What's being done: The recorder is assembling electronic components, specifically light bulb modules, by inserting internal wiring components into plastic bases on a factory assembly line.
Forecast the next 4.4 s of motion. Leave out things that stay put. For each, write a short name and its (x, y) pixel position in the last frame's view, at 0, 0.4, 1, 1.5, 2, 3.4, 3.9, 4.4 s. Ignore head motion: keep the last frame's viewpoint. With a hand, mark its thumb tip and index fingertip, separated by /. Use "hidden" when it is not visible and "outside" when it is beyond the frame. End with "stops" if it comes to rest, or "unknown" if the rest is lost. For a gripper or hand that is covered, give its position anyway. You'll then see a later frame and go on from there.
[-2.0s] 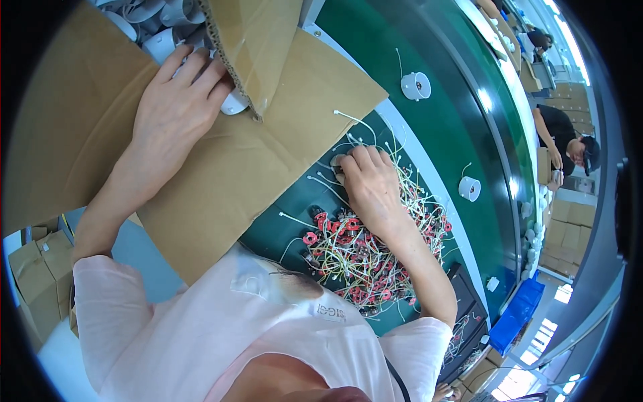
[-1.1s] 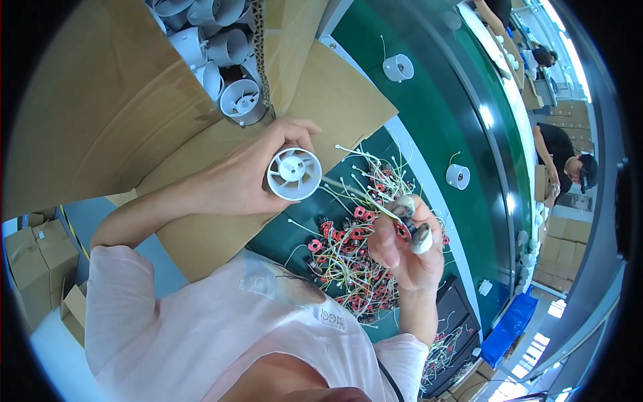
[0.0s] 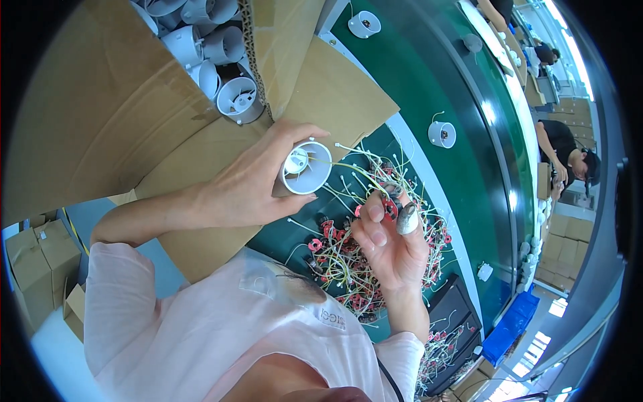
white plastic cylindrical base: (304, 167) (314, 188) (334, 220) (314, 180) (314, 171) (366, 26) stops
white plastic cylindrical base: (239, 99) (239, 99) (239, 99) (239, 99) (239, 99) (282, 168) (299, 172) (305, 169)
red and black wired component: (392, 204) (348, 211) (340, 218) (314, 181) (313, 170) hidden hidden hidden
red and black wired component: hidden hidden hidden hidden hidden (383, 203) (423, 235) (444, 230)
left hand: (307, 196)/(322, 137) (306, 193)/(334, 151) (320, 226)/(352, 178) (310, 202)/(328, 148) (311, 197)/(330, 145) (280, 192)/(302, 140) (293, 200)/(323, 150) (301, 220)/(327, 153)
right hand: (417, 215)/(388, 185) (346, 227)/(344, 196) (345, 223)/(346, 208) (335, 187)/(330, 165) (326, 180)/(326, 161) (391, 210)/(386, 183) (421, 239)/(423, 213) (463, 249)/(446, 203)

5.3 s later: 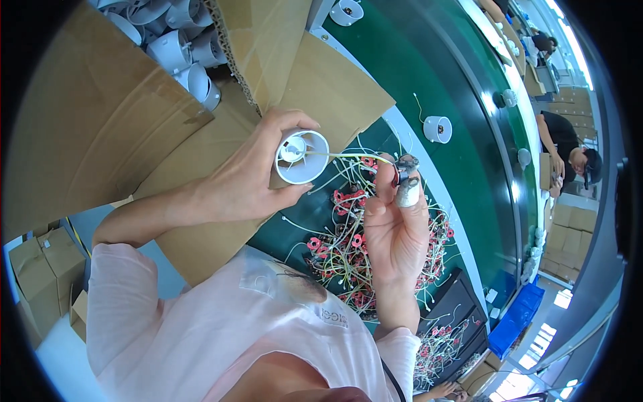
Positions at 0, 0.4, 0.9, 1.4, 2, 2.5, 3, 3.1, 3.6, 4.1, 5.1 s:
white plastic cylindrical base: (301, 156) (312, 170) (340, 205) (331, 207) (333, 206) (336, 191) (328, 182) (327, 181) (434, 129) (411, 96) (411, 96)
white plastic cylindrical base: hidden hidden hidden hidden hidden hidden hidden hidden hidden (256, 143) (297, 208)
red and black wired component: (400, 174) (405, 204) (372, 250) (365, 220) (345, 222) (340, 196) (328, 182) (334, 179) (439, 129) (415, 97) (415, 97)
left hand: (301, 185)/(311, 123) (312, 200)/(322, 135) (331, 222)/(346, 172) (319, 223)/(346, 174) (326, 221)/(350, 174) (325, 207)/(349, 158) (322, 204)/(340, 154) (309, 200)/(325, 152) (242, 90)/(257, 70) (244, 156)/(261, 124) (282, 206)/(320, 173)
right hand: (417, 191)/(409, 158) (407, 213)/(409, 177) (369, 243)/(377, 212) (354, 220)/(357, 198) (344, 215)/(344, 196) (351, 193)/(348, 175) (341, 182)/(335, 161) (347, 177)/(343, 158) (441, 138)/(445, 126) (339, 197)/(333, 180) (397, 174)/(383, 154)

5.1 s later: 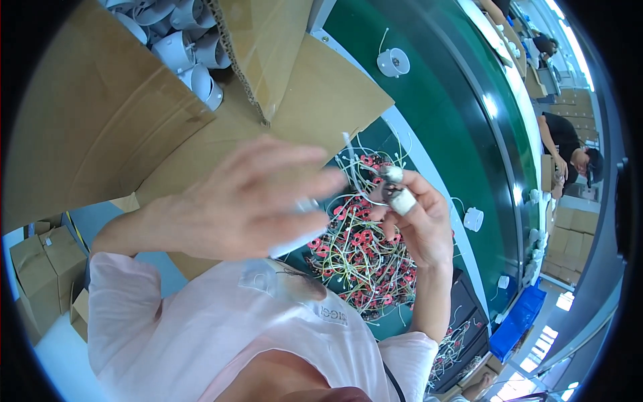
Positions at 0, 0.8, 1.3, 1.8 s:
white plastic cylindrical base: (299, 227) (294, 154) (290, 147) (291, 137)
red and black wired component: (390, 189) (451, 170) (378, 145) (382, 167)
left hand: (284, 222)/(323, 194) (282, 193)/(321, 139) (284, 173)/(316, 121) (285, 162)/(313, 112)
right hand: (402, 192)/(389, 167) (473, 175)/(449, 147) (401, 150)/(375, 135) (397, 170)/(387, 164)

